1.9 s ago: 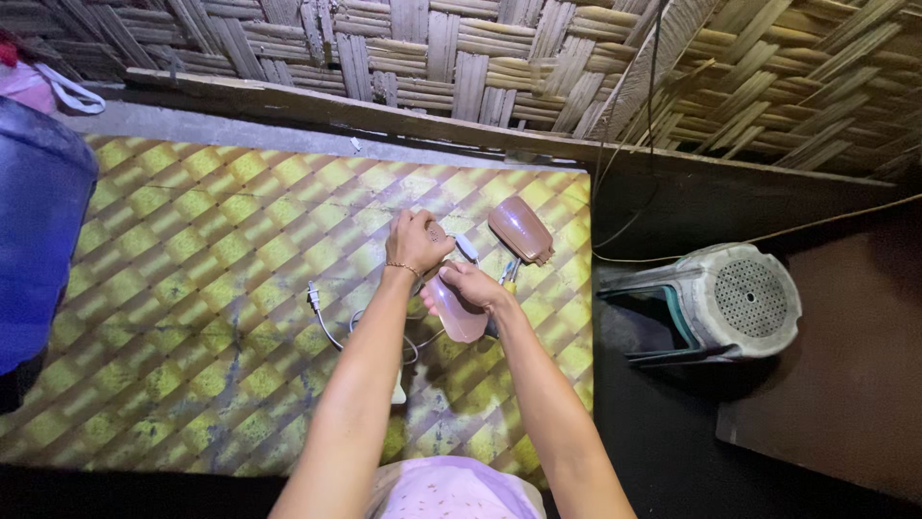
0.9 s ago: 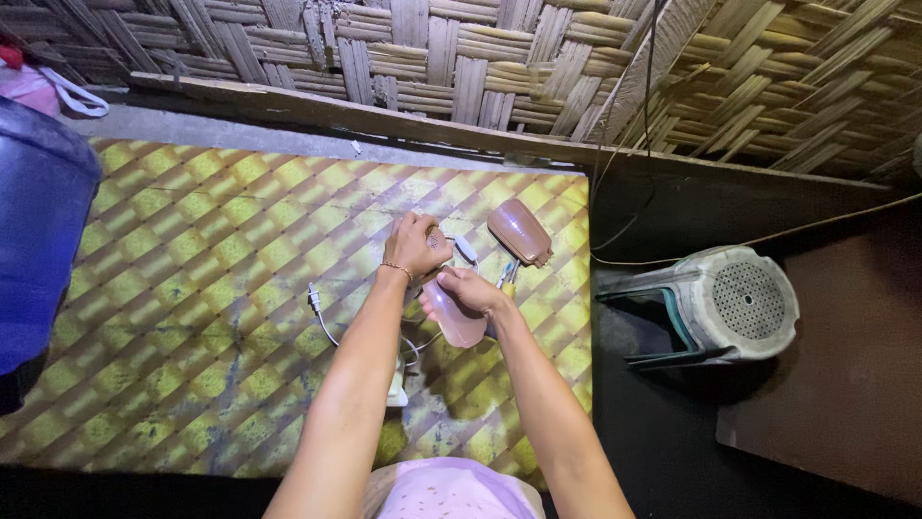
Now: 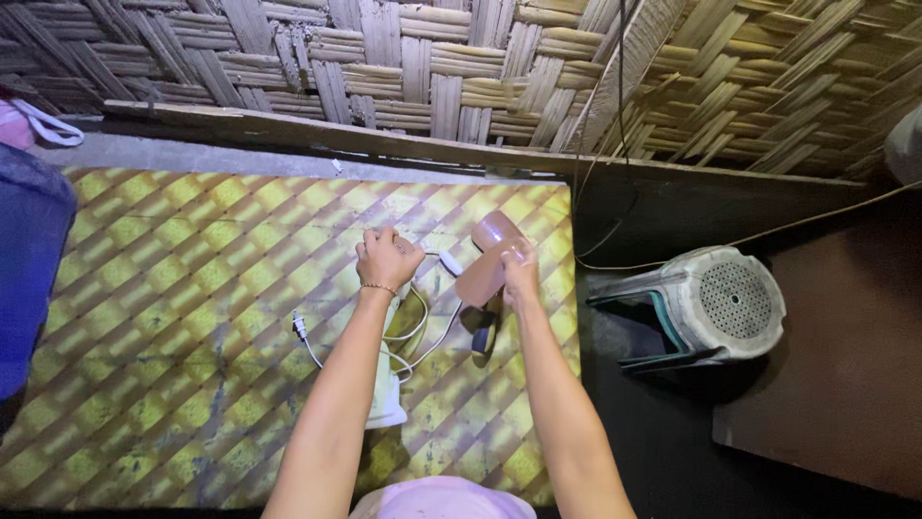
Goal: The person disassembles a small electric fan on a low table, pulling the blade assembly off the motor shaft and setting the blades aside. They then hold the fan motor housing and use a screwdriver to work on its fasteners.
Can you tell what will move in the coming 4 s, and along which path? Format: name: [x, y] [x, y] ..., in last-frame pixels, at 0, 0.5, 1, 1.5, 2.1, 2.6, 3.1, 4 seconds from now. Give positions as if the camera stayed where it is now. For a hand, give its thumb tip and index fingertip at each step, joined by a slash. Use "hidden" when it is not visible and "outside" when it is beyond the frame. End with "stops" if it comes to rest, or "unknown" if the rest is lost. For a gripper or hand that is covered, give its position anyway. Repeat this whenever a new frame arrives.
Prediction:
white and brown clip fan body with cord: [389, 314] [377, 313] [386, 327] [385, 322] [385, 319] [407, 264] [395, 256] [379, 255]
brown plastic fan blade: [487, 272] [502, 241] stops
left hand: [421, 246]/[396, 229] [406, 245]/[383, 233] [420, 260]/[410, 248] [398, 233]/[394, 230] [417, 320]/[402, 306] [437, 242]/[416, 237] [425, 236]/[420, 238] [413, 244]/[401, 246]
right hand: [501, 243]/[515, 228] [533, 236]/[541, 239] [533, 258]/[537, 260] [473, 283]/[474, 280] [448, 287]/[452, 295] [424, 315]/[425, 312] [454, 282]/[457, 267] [523, 240]/[532, 245]

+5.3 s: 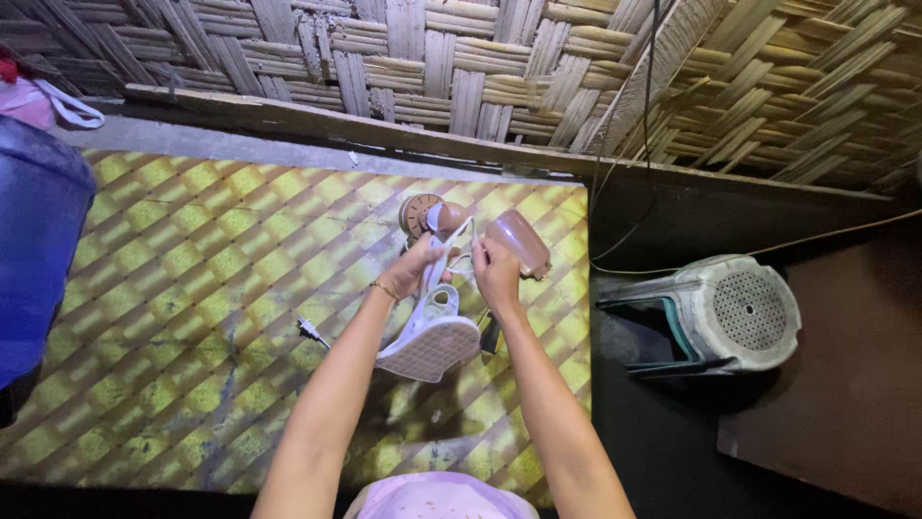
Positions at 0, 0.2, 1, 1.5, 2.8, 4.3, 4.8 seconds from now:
white and brown clip fan body with cord: [434, 274] [436, 277] [405, 251] [368, 240] [410, 262] stops
yellow and black screwdriver: [493, 327] [493, 327] [493, 327] [493, 327] [494, 320] [485, 280] [464, 281]
left hand: [446, 239]/[459, 229] [457, 259]/[465, 235] [409, 223]/[416, 211] [380, 195]/[376, 193] [425, 239]/[414, 230] [428, 229]/[423, 229] [423, 231]/[397, 229]
right hand: [475, 242]/[477, 245] [468, 246]/[466, 240] [469, 259]/[485, 251] [495, 251]/[502, 240] [520, 273]/[517, 282] [486, 280]/[490, 267] [462, 288]/[464, 275]

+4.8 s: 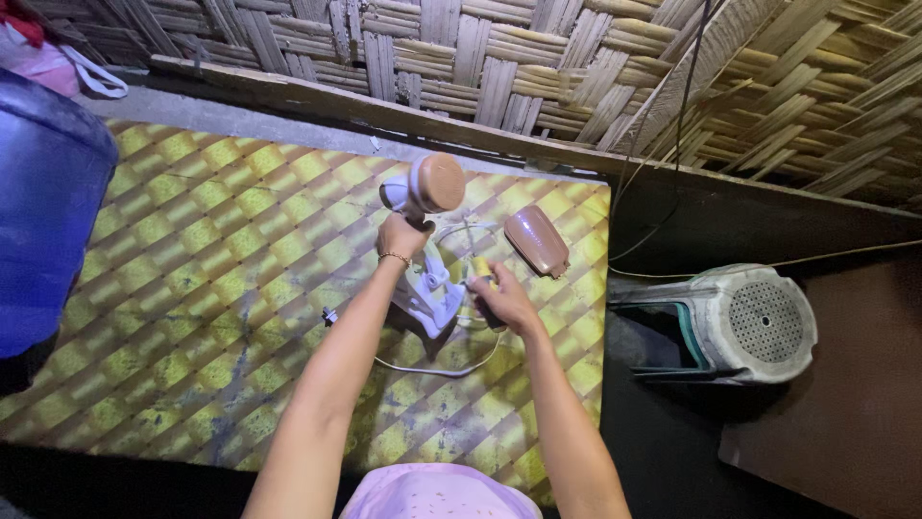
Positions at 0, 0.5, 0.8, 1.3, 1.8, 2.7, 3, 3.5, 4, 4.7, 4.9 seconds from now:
white and brown clip fan body with cord: [422, 245] [426, 250] [417, 246] [410, 248] [411, 247] [412, 251] stops
yellow and black screwdriver: [483, 275] [487, 276] [485, 277] [474, 282] [466, 283] [468, 286] [468, 287] [475, 297] [472, 296] [468, 292] [472, 289]
left hand: [439, 221]/[412, 217] [445, 244]/[447, 234] [436, 242]/[420, 224] [435, 253]/[425, 225] [438, 252]/[429, 229] [438, 254]/[433, 231] [436, 257]/[430, 230] [438, 264]/[434, 237] [435, 263]/[434, 239] [436, 259]/[426, 231] [438, 258]/[425, 232]
right hand: [474, 281]/[476, 267] [480, 275]/[478, 266] [477, 282]/[474, 265] [477, 298]/[469, 277] [478, 290]/[468, 279] [481, 291]/[468, 281] [482, 287]/[468, 296] [483, 297]/[471, 298] [478, 298]/[467, 298] [475, 297]/[469, 286] [497, 289]/[477, 291]

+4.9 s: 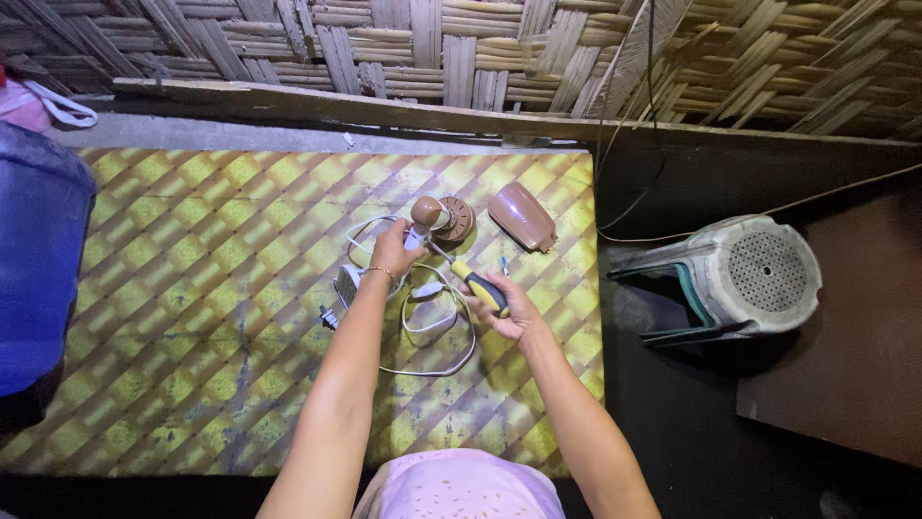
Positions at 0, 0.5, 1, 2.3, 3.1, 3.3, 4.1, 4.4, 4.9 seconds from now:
white and brown clip fan body with cord: [403, 251] [405, 250] [404, 251] [412, 239] stops
yellow and black screwdriver: [467, 275] [467, 275] [469, 273] [474, 262] stops
left hand: [431, 249]/[415, 224] [433, 250]/[415, 228] [431, 253]/[416, 228] [433, 228]/[424, 213] stops
right hand: [492, 273]/[473, 277] [482, 277]/[473, 287] [476, 295]/[477, 266] [478, 278]/[483, 264] [501, 256]/[486, 269] [489, 269]/[488, 264] [503, 259]/[480, 283] [492, 266]/[484, 277] [494, 270]/[493, 261]

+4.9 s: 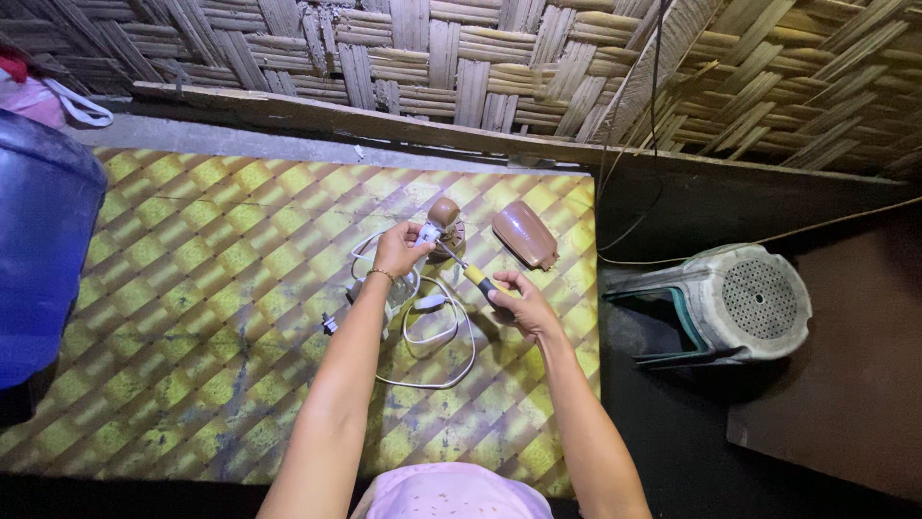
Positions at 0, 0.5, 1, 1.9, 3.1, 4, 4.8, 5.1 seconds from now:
right hand: [493, 285]/[493, 277] [489, 285]/[486, 290] [488, 285]/[479, 294] [516, 265]/[487, 287] [505, 272]/[493, 291] [487, 283]/[490, 292] [476, 278]/[486, 285] [475, 287]/[487, 273]

